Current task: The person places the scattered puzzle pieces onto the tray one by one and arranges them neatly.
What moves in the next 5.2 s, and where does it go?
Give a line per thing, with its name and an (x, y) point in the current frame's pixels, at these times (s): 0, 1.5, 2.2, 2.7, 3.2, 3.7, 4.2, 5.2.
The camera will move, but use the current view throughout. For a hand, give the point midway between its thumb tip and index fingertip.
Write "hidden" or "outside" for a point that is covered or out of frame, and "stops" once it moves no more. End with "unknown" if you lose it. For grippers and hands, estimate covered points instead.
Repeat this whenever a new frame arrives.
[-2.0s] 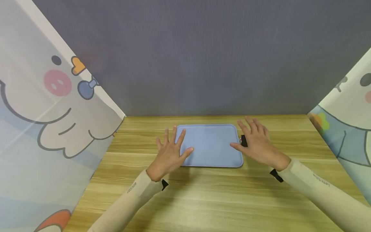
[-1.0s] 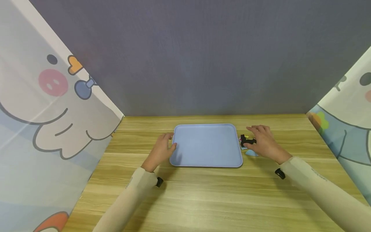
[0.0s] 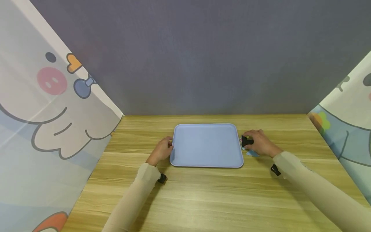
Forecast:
blue and white puzzle piece with black back: (244, 140) (241, 138) (227, 145) (221, 144) (219, 143) (216, 143) (211, 144) (206, 146)
right hand: (247, 142) (241, 141) (227, 148) (224, 148) (223, 149) (218, 147) (212, 150) (207, 146)

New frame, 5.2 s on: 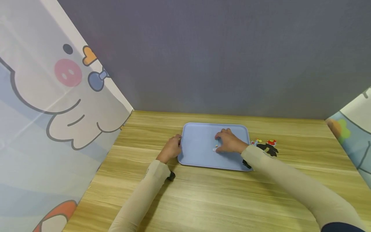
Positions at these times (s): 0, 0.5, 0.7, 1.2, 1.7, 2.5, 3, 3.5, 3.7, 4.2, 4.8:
blue and white puzzle piece with black back: (216, 147) (217, 148) (216, 148) (218, 144) (215, 142) (208, 139) (204, 136) (198, 135) (196, 135) (193, 135) (192, 137)
right hand: (216, 147) (216, 145) (215, 145) (216, 147) (212, 144) (206, 140) (201, 138) (194, 137) (191, 136) (189, 136) (205, 134)

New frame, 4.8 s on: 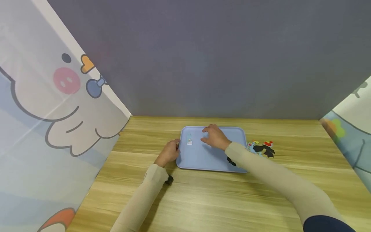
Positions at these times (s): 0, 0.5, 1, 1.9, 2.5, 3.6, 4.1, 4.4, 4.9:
patterned blue puzzle piece with black back: (258, 149) (258, 149) (258, 149) (259, 147) (258, 147) (239, 138) (224, 136) (215, 137) (206, 138)
right hand: (202, 137) (222, 136) (244, 133) (260, 149) (260, 150) (240, 141) (224, 140) (215, 140) (205, 141)

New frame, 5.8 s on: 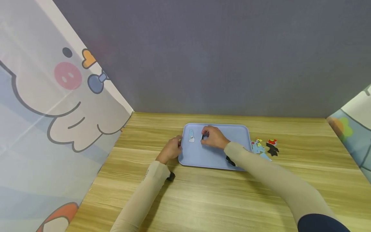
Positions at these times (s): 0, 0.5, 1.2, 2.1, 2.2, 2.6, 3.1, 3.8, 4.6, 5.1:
right hand: (202, 140) (206, 140) (202, 140) (214, 136) (217, 136) (232, 135) (244, 138) (258, 142) (274, 150) (273, 151)

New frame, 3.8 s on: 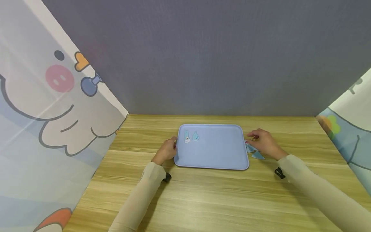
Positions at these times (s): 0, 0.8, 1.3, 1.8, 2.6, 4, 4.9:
narrow blue puzzle piece with black back: hidden (265, 145) (266, 146) (266, 146) (264, 146) (235, 137) (209, 136)
right hand: (251, 141) (267, 148) (266, 150) (267, 149) (267, 148) (238, 139) (210, 138)

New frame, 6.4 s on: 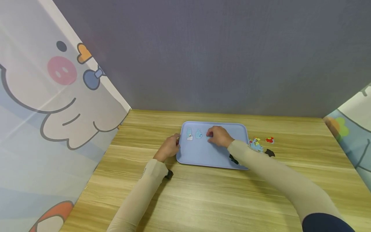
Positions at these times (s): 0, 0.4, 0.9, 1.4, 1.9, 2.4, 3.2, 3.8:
right hand: (208, 140) (207, 138) (212, 136) (229, 138) (239, 144) (255, 147) (264, 159) (262, 159)

